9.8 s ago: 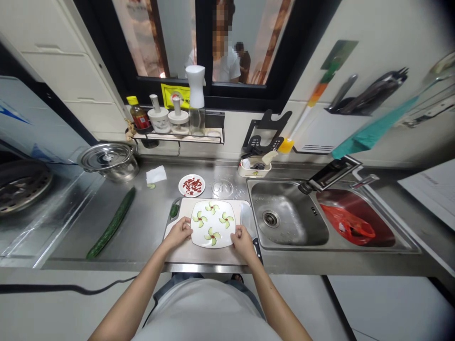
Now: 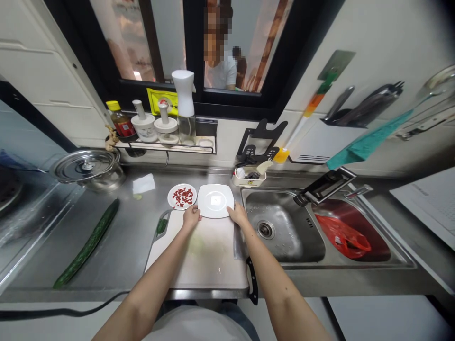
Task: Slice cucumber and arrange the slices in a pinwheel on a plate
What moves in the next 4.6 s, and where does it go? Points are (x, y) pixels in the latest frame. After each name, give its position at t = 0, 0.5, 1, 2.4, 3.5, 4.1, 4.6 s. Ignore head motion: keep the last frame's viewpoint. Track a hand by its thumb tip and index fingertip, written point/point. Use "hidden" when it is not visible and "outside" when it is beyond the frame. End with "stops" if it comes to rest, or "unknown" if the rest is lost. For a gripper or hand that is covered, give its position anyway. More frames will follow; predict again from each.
cleaver with black handle: (243, 253) (243, 253) (243, 253) (244, 252) (213, 243) (207, 251) (206, 252)
short cucumber piece: (162, 225) (162, 225) (162, 225) (163, 222) (194, 244) stops
left hand: (200, 210)/(200, 207) (198, 208)/(200, 206) (199, 207)/(200, 205) (165, 225)/(159, 218) (192, 247)/(196, 242) (195, 252)/(200, 246) (194, 252)/(199, 245)

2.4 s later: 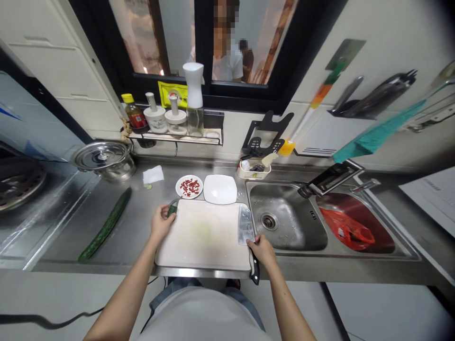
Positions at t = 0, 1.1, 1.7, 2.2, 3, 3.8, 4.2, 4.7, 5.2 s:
cleaver with black handle: (248, 239) (219, 229) (214, 235) (212, 236) (217, 246) (214, 244) (214, 242) (215, 243) (212, 240)
short cucumber piece: (172, 209) (201, 230) stops
left hand: (175, 212)/(169, 206) (199, 232)/(203, 228) (202, 237)/(206, 231) stops
right hand: (249, 240)/(254, 242) (225, 236)/(224, 237) (219, 242)/(219, 243) (219, 244)/(218, 245) (225, 255)/(222, 254) (222, 252)/(219, 250) (222, 251)/(219, 250) (221, 252)/(219, 250) (219, 249)/(216, 248)

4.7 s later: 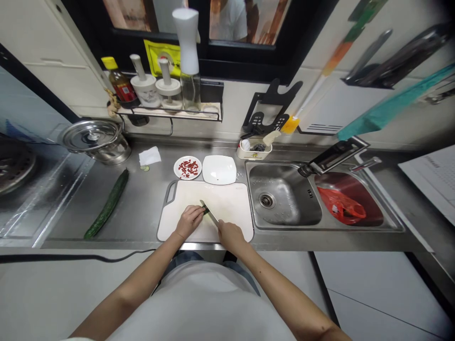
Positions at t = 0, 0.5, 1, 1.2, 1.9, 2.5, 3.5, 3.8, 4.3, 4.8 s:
cleaver with black handle: (215, 221) (213, 218) (213, 218) (215, 222) (208, 211) (214, 220) (216, 221) (218, 225) (222, 217) (226, 214)
left hand: (202, 214)/(206, 210) (202, 214)/(206, 209) (202, 214)/(206, 209) (202, 214)/(206, 209) (202, 214)/(206, 210) (202, 214)/(206, 209) (202, 214)/(206, 210) (202, 213)/(206, 210) (201, 213)/(204, 209) (202, 199)/(201, 193)
right hand: (222, 228)/(219, 227) (219, 225)/(217, 225) (219, 224)/(218, 224) (222, 230)/(219, 229) (214, 217)/(212, 217) (220, 228)/(218, 226) (222, 228)/(220, 226) (225, 232)/(223, 231) (228, 223)/(228, 223) (231, 222)/(232, 211)

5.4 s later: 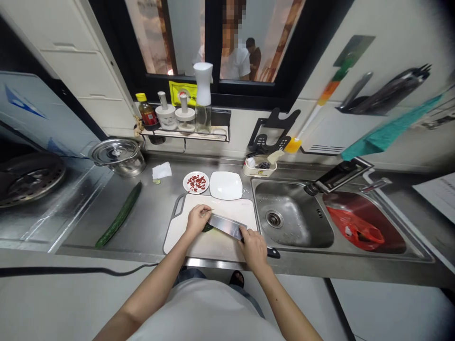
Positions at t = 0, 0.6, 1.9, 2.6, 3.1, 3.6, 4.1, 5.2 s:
cleaver with black handle: (235, 230) (239, 231) (235, 229) (221, 229) (219, 231) (220, 234) (222, 239) (218, 234)
thin round cucumber slice: (209, 211) (192, 200) stops
left hand: (211, 211)/(211, 211) (191, 200)/(190, 199) (199, 216)/(201, 215) (207, 227)/(210, 223) (208, 228)/(212, 224) stops
right hand: (242, 240)/(241, 228) (246, 241)/(245, 230) (242, 236)/(240, 233) (225, 234)/(226, 238) (224, 237)/(224, 239) (225, 241)/(225, 243) (228, 247)/(227, 248) (223, 242)/(223, 243)

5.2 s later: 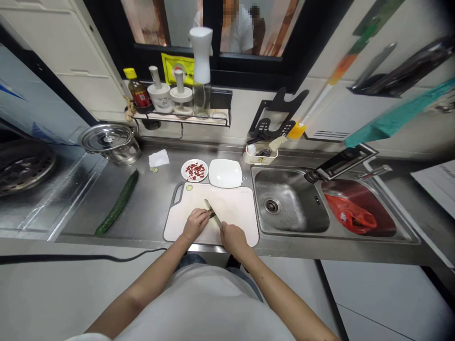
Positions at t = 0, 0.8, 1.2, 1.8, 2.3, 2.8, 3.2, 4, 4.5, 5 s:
right hand: (223, 228)/(223, 229) (223, 228)/(223, 229) (221, 222)/(220, 223) (220, 220)/(219, 221) (221, 223)/(220, 224) (220, 222)/(219, 223) (219, 220)/(218, 222) (224, 229)/(223, 230) (217, 217)/(216, 218) (222, 226)/(221, 228)

